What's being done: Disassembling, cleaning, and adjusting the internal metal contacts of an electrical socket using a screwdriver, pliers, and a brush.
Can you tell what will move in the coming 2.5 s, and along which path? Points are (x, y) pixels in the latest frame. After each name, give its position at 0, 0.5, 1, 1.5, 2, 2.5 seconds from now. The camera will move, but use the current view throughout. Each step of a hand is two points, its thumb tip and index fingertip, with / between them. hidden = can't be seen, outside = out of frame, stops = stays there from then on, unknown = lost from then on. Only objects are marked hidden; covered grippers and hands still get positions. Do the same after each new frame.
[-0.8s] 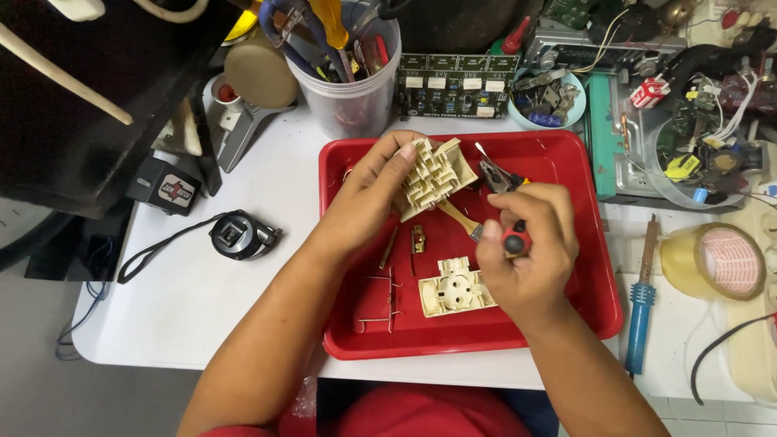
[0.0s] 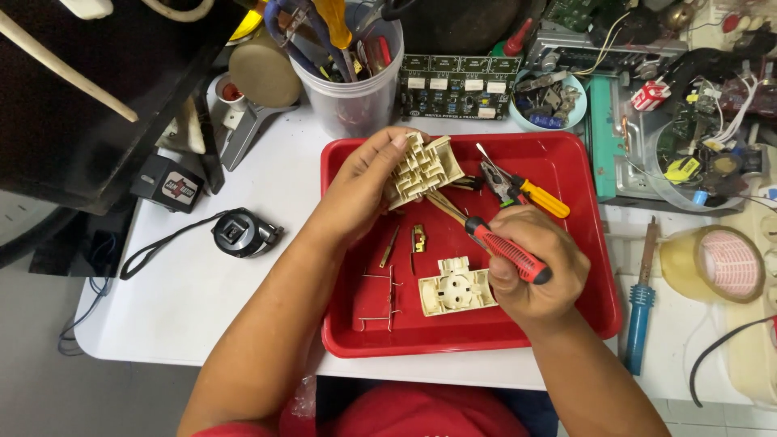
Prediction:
red and black screwdriver: (493, 242) (473, 213) (462, 226) (470, 220) stops
right hand: (493, 263)/(495, 231) (476, 223)/(491, 206) (443, 235)/(450, 211) (460, 223)/(459, 207) (450, 226)/(458, 212) (456, 221)/(464, 209)

